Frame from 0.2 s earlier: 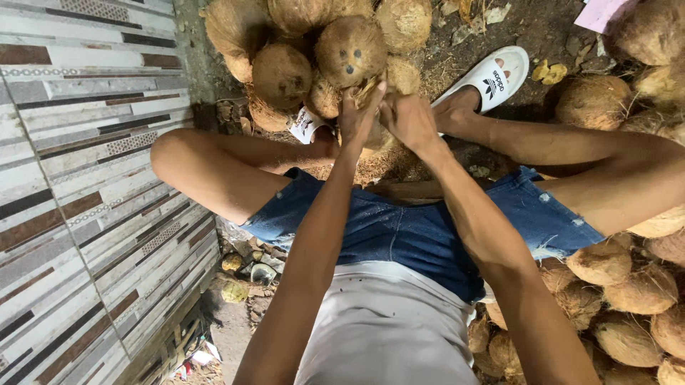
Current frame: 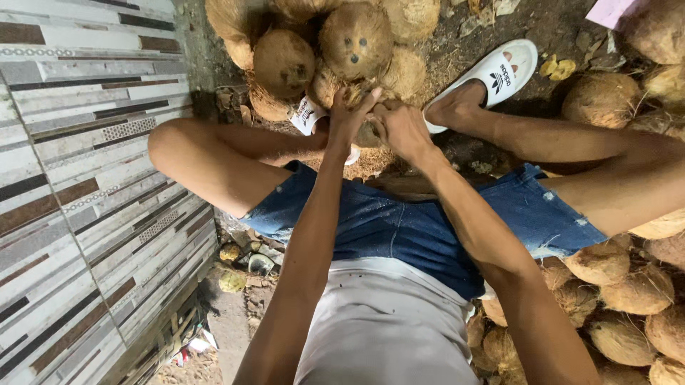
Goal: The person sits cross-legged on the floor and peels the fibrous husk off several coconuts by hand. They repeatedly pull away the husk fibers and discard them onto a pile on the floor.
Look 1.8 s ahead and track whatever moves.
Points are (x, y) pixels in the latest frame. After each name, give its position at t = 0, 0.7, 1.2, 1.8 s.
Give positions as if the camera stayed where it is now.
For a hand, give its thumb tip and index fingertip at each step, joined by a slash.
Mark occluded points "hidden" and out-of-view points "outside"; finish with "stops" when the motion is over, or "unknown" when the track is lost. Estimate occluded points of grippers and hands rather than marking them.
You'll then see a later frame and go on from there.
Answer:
left hand: (380, 88)/(346, 87) (354, 94)/(341, 101) (364, 78)/(371, 90) (349, 78)/(335, 97)
right hand: (374, 122)/(386, 129) (363, 122)/(369, 123) (377, 129)/(384, 129) (370, 106)/(376, 105)

